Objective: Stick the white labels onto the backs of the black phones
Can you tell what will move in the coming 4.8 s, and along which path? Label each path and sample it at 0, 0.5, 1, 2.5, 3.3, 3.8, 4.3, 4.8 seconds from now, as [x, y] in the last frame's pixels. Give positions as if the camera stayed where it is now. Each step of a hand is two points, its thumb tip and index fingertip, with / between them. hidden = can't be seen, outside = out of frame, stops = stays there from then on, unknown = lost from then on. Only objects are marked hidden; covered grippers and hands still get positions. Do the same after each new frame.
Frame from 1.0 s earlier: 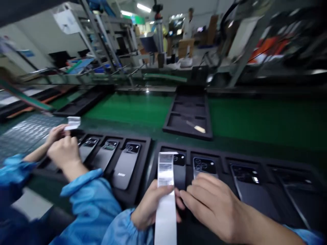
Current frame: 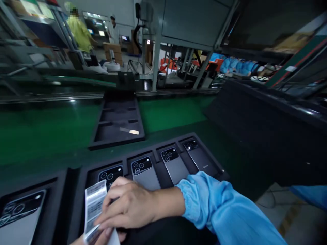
white label backing strip: hidden hidden [95, 240] outside hidden hidden hidden outside
small white printed label: hidden hidden hidden [52, 210] [97, 194] [88, 212] [101, 202] [100, 197]
right hand: [97, 229]/[96, 220] [103, 223]/[109, 222] [92, 239]/[104, 233] [68, 209]/[68, 207] [117, 202]/[104, 190] [110, 213]/[94, 208] [110, 208]/[106, 197] [109, 195]/[107, 197]

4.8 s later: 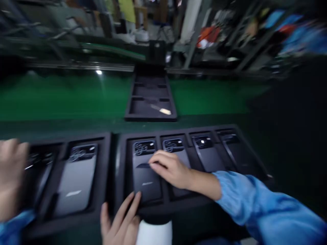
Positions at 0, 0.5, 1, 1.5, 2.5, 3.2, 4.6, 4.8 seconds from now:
white label backing strip: [154, 233] [155, 240] [155, 238] [154, 239] stops
small white printed label: [144, 165] [143, 173] stops
left hand: [136, 220]/[139, 226] [138, 231]/[142, 225] stops
right hand: [152, 167]/[149, 167] [144, 167]/[149, 170] stops

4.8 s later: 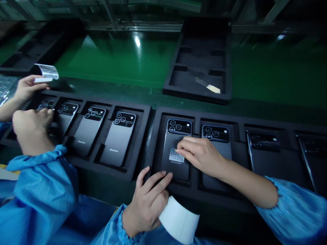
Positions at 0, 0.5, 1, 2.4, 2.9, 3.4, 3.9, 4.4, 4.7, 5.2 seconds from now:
white label backing strip: [179, 220] [179, 220] [179, 219] [178, 219] [179, 216] [178, 218] [178, 217] [179, 216] [179, 215] [190, 197]
left hand: [164, 203]/[169, 198] [164, 203]/[168, 198] [163, 203]/[167, 198] [161, 203]/[168, 197] [161, 201]/[168, 197] [161, 203]/[168, 198] [162, 203]/[168, 198] [162, 203]/[169, 200] [163, 202]/[168, 199] [169, 187]/[174, 183]
right hand: [178, 149]/[180, 153] [178, 149]/[180, 153] [179, 149]/[180, 152] [173, 152]/[181, 148] [170, 156]/[170, 124] [168, 149]/[167, 126] [175, 143]/[167, 131] [169, 146]/[166, 127] [171, 145]/[166, 129] [176, 139]/[168, 129]

